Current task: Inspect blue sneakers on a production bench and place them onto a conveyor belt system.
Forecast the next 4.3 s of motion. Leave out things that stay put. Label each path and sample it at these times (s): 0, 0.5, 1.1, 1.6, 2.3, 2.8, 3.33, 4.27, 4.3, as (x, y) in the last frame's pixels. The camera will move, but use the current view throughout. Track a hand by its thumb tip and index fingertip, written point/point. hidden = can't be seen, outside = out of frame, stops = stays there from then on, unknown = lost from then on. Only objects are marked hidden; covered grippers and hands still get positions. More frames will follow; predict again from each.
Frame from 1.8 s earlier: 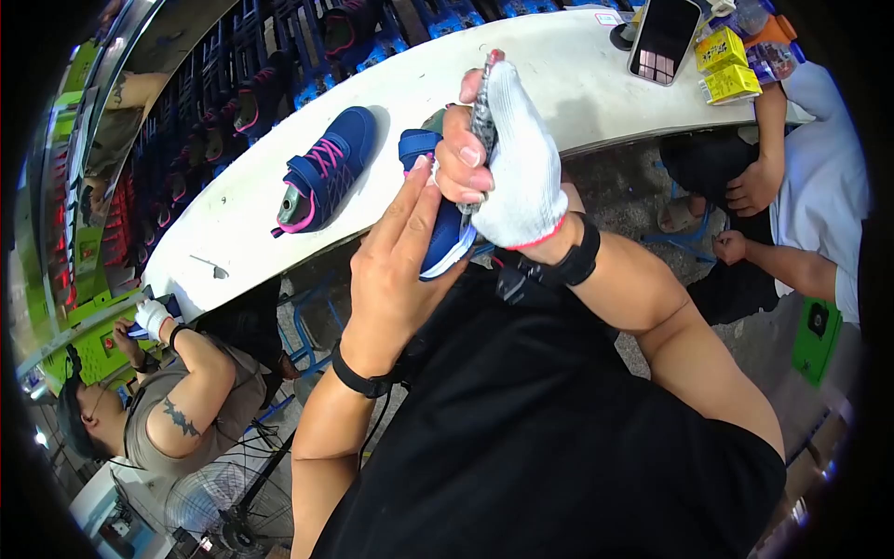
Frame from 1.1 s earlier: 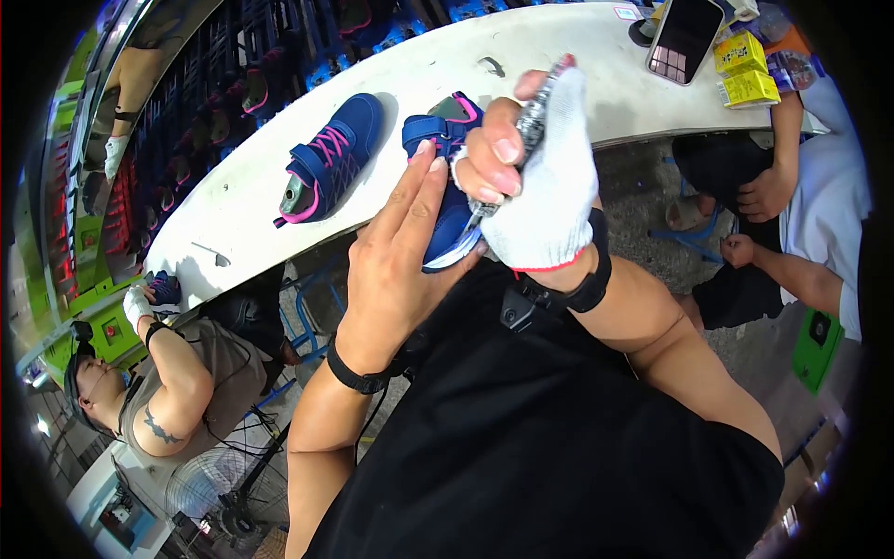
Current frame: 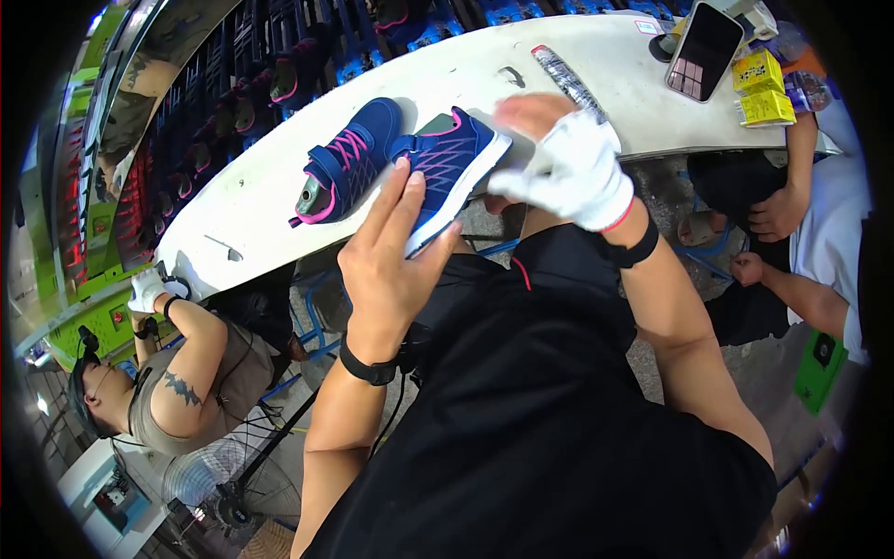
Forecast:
blue sneaker with pink laces: (444, 170) (513, 154) (582, 158) (564, 149) hidden hidden hidden hidden hidden
blue sneaker with pink laces: (349, 159) (349, 159) (349, 159) (349, 159) (418, 131) (483, 154) (445, 164) (454, 179) (454, 178)
white and blue shoe sole: hidden hidden hidden hidden hidden hidden (605, 87) (481, 225) (478, 221)
left hand: (446, 228)/(417, 175) (519, 223)/(493, 129) (591, 229)/(582, 164) (547, 213)/(536, 152) (445, 143)/(414, 95) (505, 181)/(501, 137) (452, 206)/(424, 185) (461, 240)/(415, 239) (457, 238)/(410, 238)
right hand: (503, 175)/(499, 119) (526, 229)/(552, 128) (584, 243)/(621, 167) (564, 230)/(589, 184) unknown

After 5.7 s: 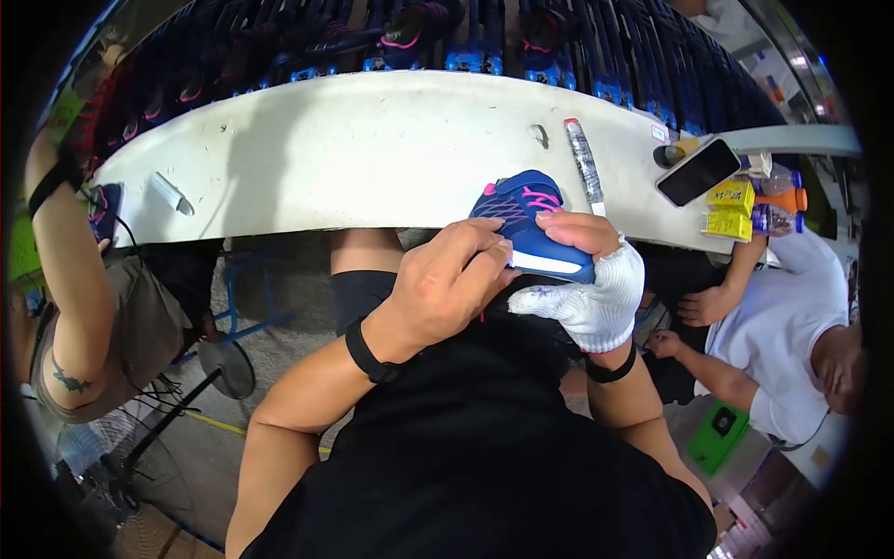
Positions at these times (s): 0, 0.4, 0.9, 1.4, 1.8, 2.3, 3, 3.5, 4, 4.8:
blue sneaker with pink laces: (527, 221) (525, 221) (491, 223) (454, 168) (465, 156) (542, 208) (418, 229) hidden hidden hidden
blue sneaker with pink laces: (542, 36) (542, 36) (542, 36) (542, 36) (542, 36) (542, 36) (542, 36) (580, 46) (592, 50) (382, 155)
white and blue shoe sole: (538, 264) (542, 272) (506, 261) (503, 175) (501, 170) (568, 216) (429, 254) (792, 123) hidden hidden
left hand: (506, 270)/(504, 246) (515, 275)/(493, 250) (437, 246)/(453, 202) (448, 223)/(434, 136) (458, 199)/(437, 123) (505, 232)/(521, 169) (414, 281)/(394, 208) (550, 137)/(532, 35) (597, 73)/(569, 48) (472, 164)/(487, 117)
right hand: (505, 299)/(546, 231) (513, 297)/(552, 245) (610, 199)/(588, 196) (527, 133)/(518, 111) (497, 118)/(490, 96) (562, 162)/(534, 113) (454, 257)/(471, 204) unknown

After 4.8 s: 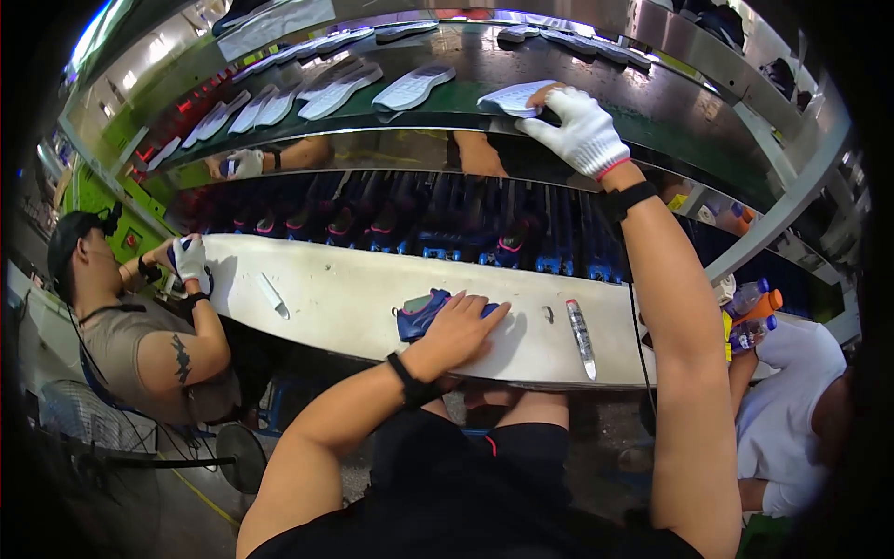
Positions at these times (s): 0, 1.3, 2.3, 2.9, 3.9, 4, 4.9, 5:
blue sneaker with pink laces: (436, 316) (503, 357) (487, 365) (519, 361) (458, 318) (459, 319) (474, 376) (460, 381)
white and blue shoe sole: (518, 98) (504, 383) (477, 395) (519, 390) (483, 315) (481, 313) (481, 396) (466, 402)
left hand: (494, 331)/(506, 298) (490, 394)/(470, 380) (464, 400)/(472, 361) (510, 407)/(497, 387) (462, 345)/(451, 298) (465, 343)/(450, 299) (445, 434)/(481, 350) (451, 441)/(463, 364)
right hand: (526, 122)/(535, 104) (500, 399)/(527, 391) (488, 401)/(520, 365) (512, 416)/(532, 375) (526, 288)/(514, 277) (510, 286)/(500, 275) (482, 410)/(498, 348) (479, 405)/(489, 360)

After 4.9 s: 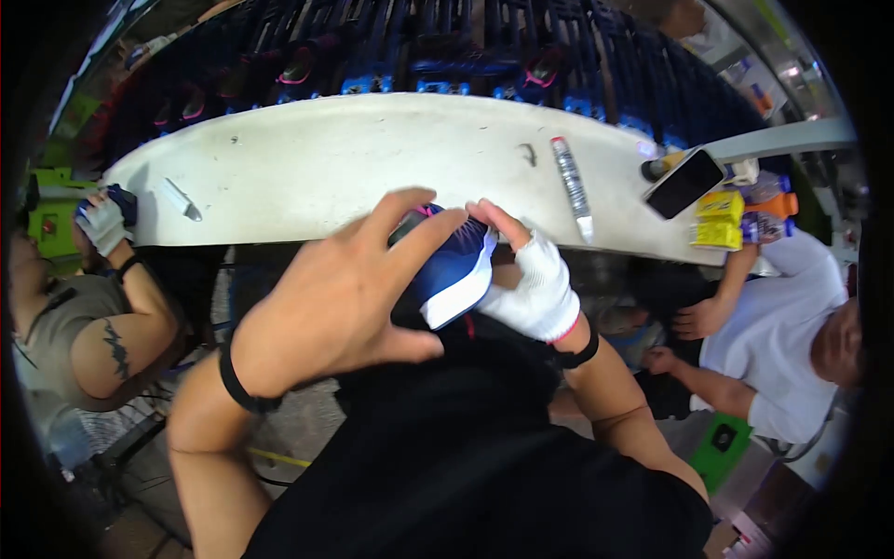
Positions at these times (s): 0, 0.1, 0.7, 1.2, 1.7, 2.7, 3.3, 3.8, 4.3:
blue sneaker with pink laces: (447, 259) (426, 265) (486, 235) (771, 190) hidden hidden hidden hidden hidden
blue sneaker with pink laces: (542, 68) (542, 68) (542, 68) (547, 63) (408, 169) (464, 217) (462, 217) (446, 203) (409, 220)
white and blue shoe sole: (464, 293) (439, 300) (503, 294) (728, 209) hidden hidden hidden hidden hidden
white and blue shoe sole: hidden hidden hidden hidden hidden (492, 280) (471, 263) (447, 243) (404, 255)
left hand: (417, 342)/(454, 218) (427, 349)/(428, 239) (501, 273)/(473, 172) (547, 90)/(531, 74) (353, 154)/(351, 170) (441, 264)/(428, 248) (452, 270)/(420, 256) (444, 292)/(435, 175) (395, 270)/(370, 212)
right hand: (462, 296)/(476, 209) (455, 284)/(463, 224) (476, 330)/(521, 225) (742, 294)/(807, 263) outside (513, 308)/(504, 261) (462, 283)/(496, 263) (429, 266)/(476, 255) (429, 265)/(454, 249)

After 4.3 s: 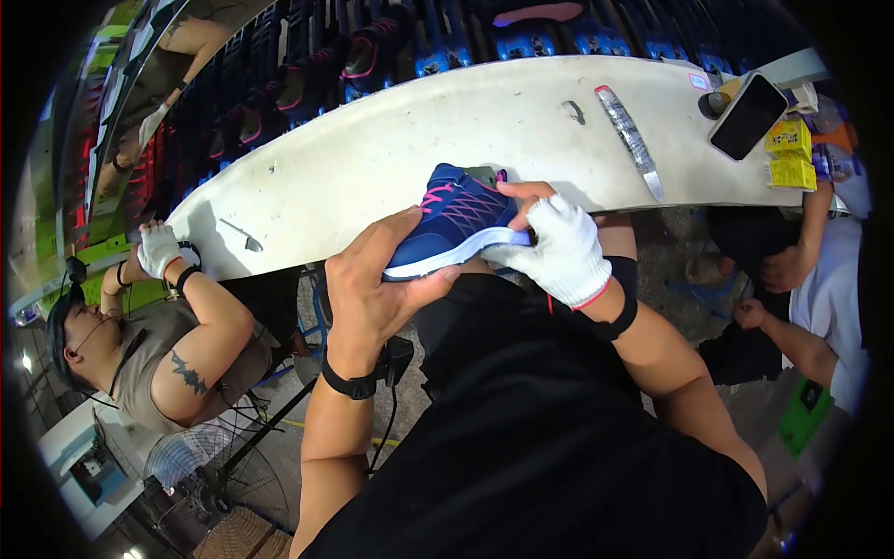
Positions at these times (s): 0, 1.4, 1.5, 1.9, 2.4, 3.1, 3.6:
blue sneaker with pink laces: (454, 219) (530, 234) (535, 228) (454, 225) (446, 178) (532, 211) (452, 234)
white and blue shoe sole: (461, 253) (548, 286) (541, 271) (489, 232) (469, 179) (543, 245) (467, 261)
left hand: (456, 269)/(416, 216) (540, 283)/(519, 252) (490, 249)/(494, 211) (494, 254)/(466, 170) (476, 212)/(435, 141) (505, 246)/(511, 157) (463, 278)/(420, 226)
right hand: (495, 252)/(518, 232) (553, 322)/(563, 276) (576, 309)/(596, 247) (501, 281)/(465, 138) (525, 111)/(500, 84) (552, 222)/(549, 129) (499, 250)/(516, 183)

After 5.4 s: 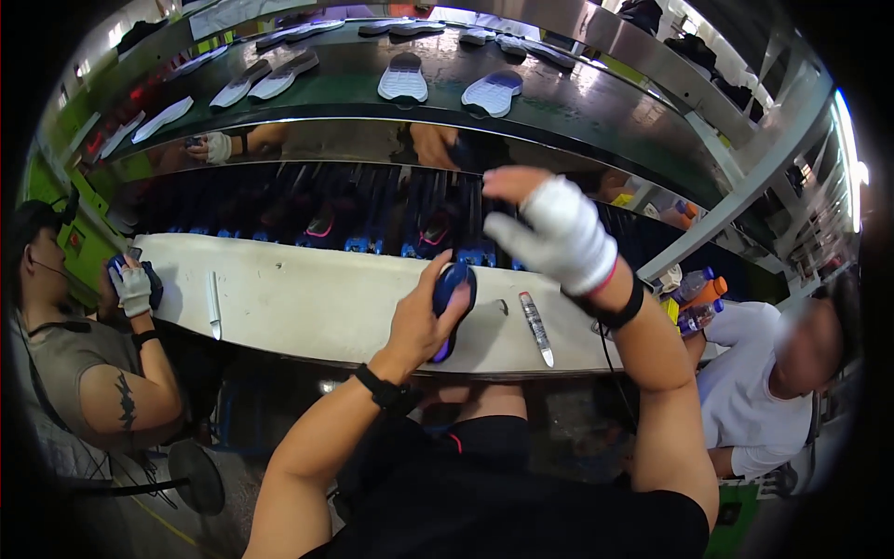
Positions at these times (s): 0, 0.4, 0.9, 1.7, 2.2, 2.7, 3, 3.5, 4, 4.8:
blue sneaker with pink laces: (451, 300) (474, 343) (453, 348) (456, 346) (428, 352) (418, 366) (481, 355) (478, 356) (461, 364) (436, 313)
white and blue shoe sole: (492, 92) (505, 95) (501, 371) (462, 363) (438, 373) (432, 381) (484, 369) (481, 376) (465, 376) (457, 316)
left hand: (468, 305)/(447, 257) (478, 365)/(488, 332) (442, 376)/(433, 360) (451, 380)/(428, 374) (437, 405)/(426, 333) (420, 400)/(407, 349) (456, 390)/(465, 360) (467, 400)/(457, 382) (415, 380)/(430, 348) (441, 342)/(421, 298)
right hand: (493, 222)/(493, 191) (502, 126)/(513, 114) (535, 372)/(522, 356) (464, 384)/(488, 370) (430, 395)/(451, 381) (440, 393)/(454, 378) (465, 419)/(497, 354) (476, 406)/(501, 364) (548, 333)/(530, 336) (475, 291)/(464, 276)

